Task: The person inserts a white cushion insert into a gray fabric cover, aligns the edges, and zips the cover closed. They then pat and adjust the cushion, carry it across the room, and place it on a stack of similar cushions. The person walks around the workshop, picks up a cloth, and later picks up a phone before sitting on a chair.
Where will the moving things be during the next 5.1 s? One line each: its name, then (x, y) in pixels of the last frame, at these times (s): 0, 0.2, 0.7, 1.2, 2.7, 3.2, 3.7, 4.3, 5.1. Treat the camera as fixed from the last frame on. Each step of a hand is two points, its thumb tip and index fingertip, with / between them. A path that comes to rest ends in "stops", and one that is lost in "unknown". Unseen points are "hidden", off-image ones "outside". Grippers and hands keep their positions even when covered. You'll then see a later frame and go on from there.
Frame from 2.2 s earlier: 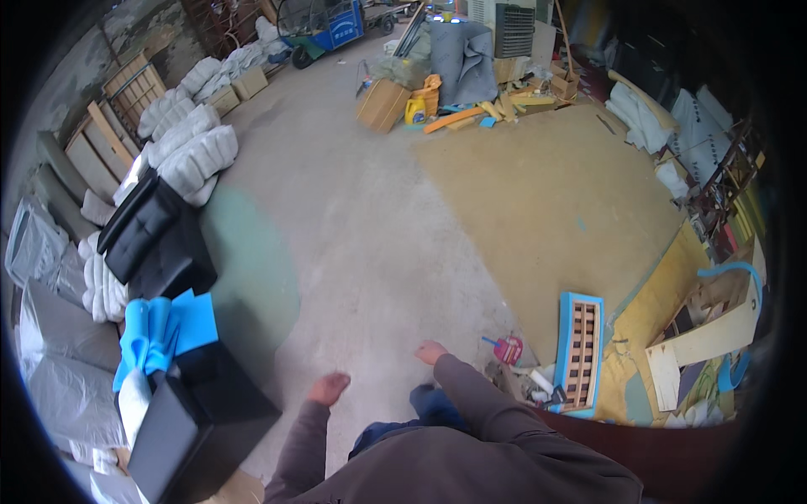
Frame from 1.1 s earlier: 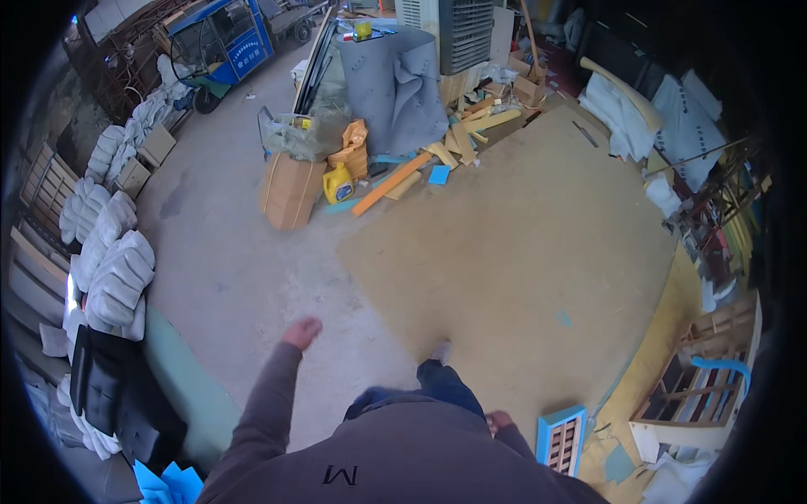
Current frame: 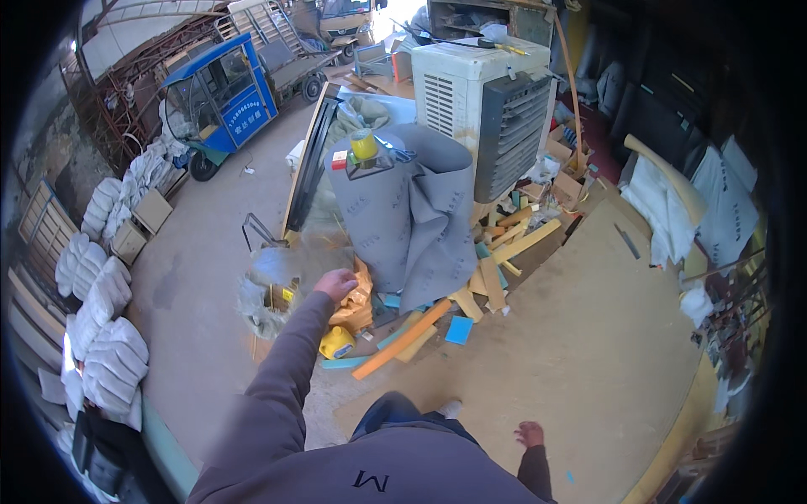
black smartphone: (369, 168) (369, 168) (381, 166) (414, 213) (473, 384) outside hidden hidden hidden
red and gold cigarette pack: (339, 160) (339, 160) (339, 160) (339, 160) (454, 301) outside outside hidden hidden
green lighter: hidden (351, 159) (351, 159) (351, 159) (456, 314) outside outside hidden hidden
left hand: (354, 281)/(352, 276) (366, 234)/(362, 229) (380, 185)/(377, 166) (428, 228)/(428, 215) (433, 309)/(457, 299) outside outside unknown
right hand: (516, 429)/(516, 426) (528, 411)/(528, 408) (478, 429)/(478, 428) (417, 246)/(427, 238) (481, 392)/(460, 386) outside outside unknown

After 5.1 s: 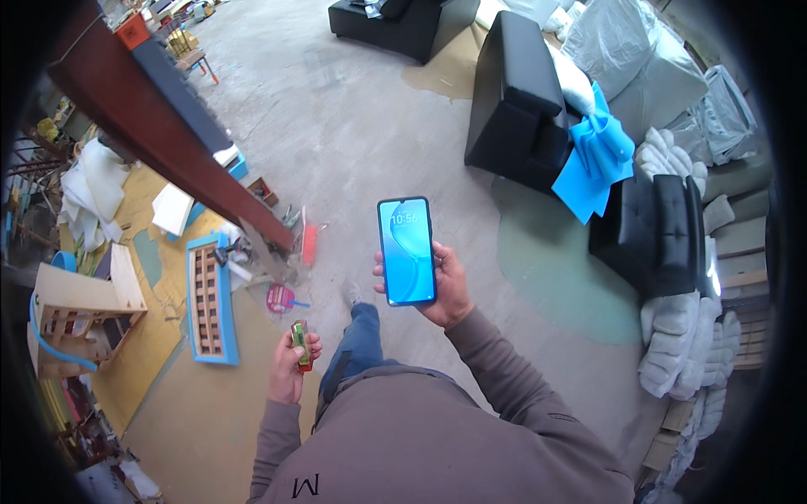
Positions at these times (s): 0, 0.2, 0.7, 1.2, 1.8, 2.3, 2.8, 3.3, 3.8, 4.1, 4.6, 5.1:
black smartphone: (407, 251) (394, 183) (360, 77) (319, 33) (261, 22) (205, 28) (192, 42) (161, 81) (132, 104) (128, 103) (124, 111) (130, 110)
red and gold cigarette pack: (303, 352) (286, 246) (289, 83) (273, 37) (220, 25) (194, 17) (167, 46) (161, 71) (184, 71) (202, 79) (201, 73) (183, 47)
green lighter: (299, 341) (288, 237) (281, 85) (267, 40) (220, 23) (195, 16) (169, 44) (159, 70) (181, 72) (199, 81) (199, 75) (181, 49)
left hand: (298, 346)/(302, 325) (287, 253)/(297, 235) (276, 106)/(281, 101) (265, 61)/(271, 64) (224, 36)/(229, 38) (204, 30)/(199, 31) (180, 51)/(175, 58) (173, 73)/(170, 83) (187, 69)/(188, 77) (202, 77)/(204, 83) (204, 78)/(207, 83) (188, 57)/(189, 61)
right hand: (435, 240)/(390, 236) (419, 169)/(378, 169) (377, 66)/(349, 73) (329, 24)/(310, 36) (267, 11)/(256, 27) (203, 26)/(204, 34) (190, 42)/(191, 47) (167, 76)/(162, 79) (137, 100)/(129, 103) (132, 101)/(125, 103) (128, 108)/(122, 110) (134, 109)/(127, 109)

